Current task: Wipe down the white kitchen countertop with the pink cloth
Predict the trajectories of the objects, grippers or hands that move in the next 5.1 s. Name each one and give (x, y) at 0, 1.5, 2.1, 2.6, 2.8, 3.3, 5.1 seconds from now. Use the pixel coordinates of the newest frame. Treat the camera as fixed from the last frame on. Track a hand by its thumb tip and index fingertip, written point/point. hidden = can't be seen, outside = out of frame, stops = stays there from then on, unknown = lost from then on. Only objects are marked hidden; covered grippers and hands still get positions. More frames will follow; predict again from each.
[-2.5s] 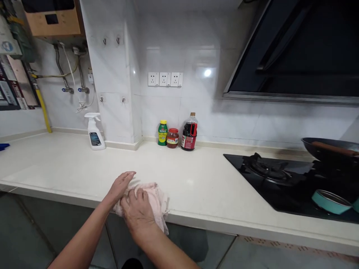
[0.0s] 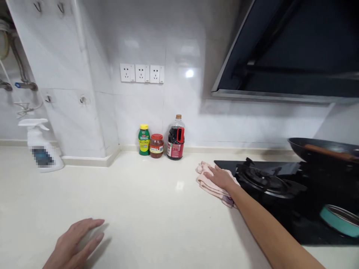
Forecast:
pink cloth: hidden (288, 255) (243, 215) (182, 190) (167, 203) (233, 204) outside

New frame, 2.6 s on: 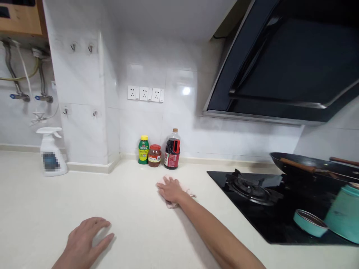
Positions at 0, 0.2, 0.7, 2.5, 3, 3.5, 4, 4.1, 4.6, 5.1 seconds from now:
pink cloth: (177, 197) (163, 206) (220, 209) outside (257, 267) outside outside outside outside outside
right hand: (160, 190)/(158, 185) (146, 204)/(143, 198) (213, 205)/(206, 199) outside/(327, 252) outside/(251, 251) outside/(270, 257) outside/(282, 258) outside/(263, 259) outside/(128, 260) outside/(237, 263)

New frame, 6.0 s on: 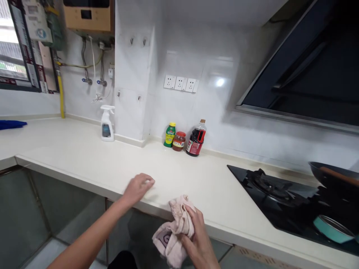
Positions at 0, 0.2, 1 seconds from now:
pink cloth: (176, 230) (176, 220) (126, 193)
left hand: (155, 183)/(155, 184) (175, 202)/(177, 206) (134, 158)/(133, 162)
right hand: (185, 233)/(183, 206) (183, 226)/(183, 203) (223, 212)/(216, 209)

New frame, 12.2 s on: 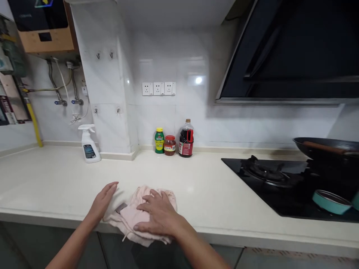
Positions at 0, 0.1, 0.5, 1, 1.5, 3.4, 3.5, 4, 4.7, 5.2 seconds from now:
pink cloth: (143, 215) (148, 216) (220, 208) (272, 234) (216, 219) (167, 165) (172, 166) (200, 167) (233, 185) (279, 238)
left hand: (117, 187)/(120, 186) (116, 187)/(119, 185) (122, 191)/(122, 190) (125, 194)/(125, 192) (127, 195)/(126, 192) unknown
right hand: (133, 230)/(135, 209) (141, 228)/(143, 208) (210, 210)/(210, 197) (277, 236)/(272, 221) (216, 230)/(216, 219) (162, 162)/(164, 158) (167, 163)/(169, 159) (194, 163)/(197, 160) (225, 182)/(229, 178) (274, 233)/(272, 232)

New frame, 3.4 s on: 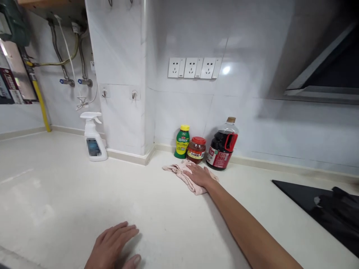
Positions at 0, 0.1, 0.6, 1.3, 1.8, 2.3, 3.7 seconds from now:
pink cloth: (191, 176) (198, 178) (240, 186) (311, 238) outside hidden (211, 185)
right hand: (184, 171)/(187, 165) (191, 174)/(193, 167) (230, 179)/(234, 174) (295, 228)/(298, 220) outside outside (205, 181)/(205, 171)

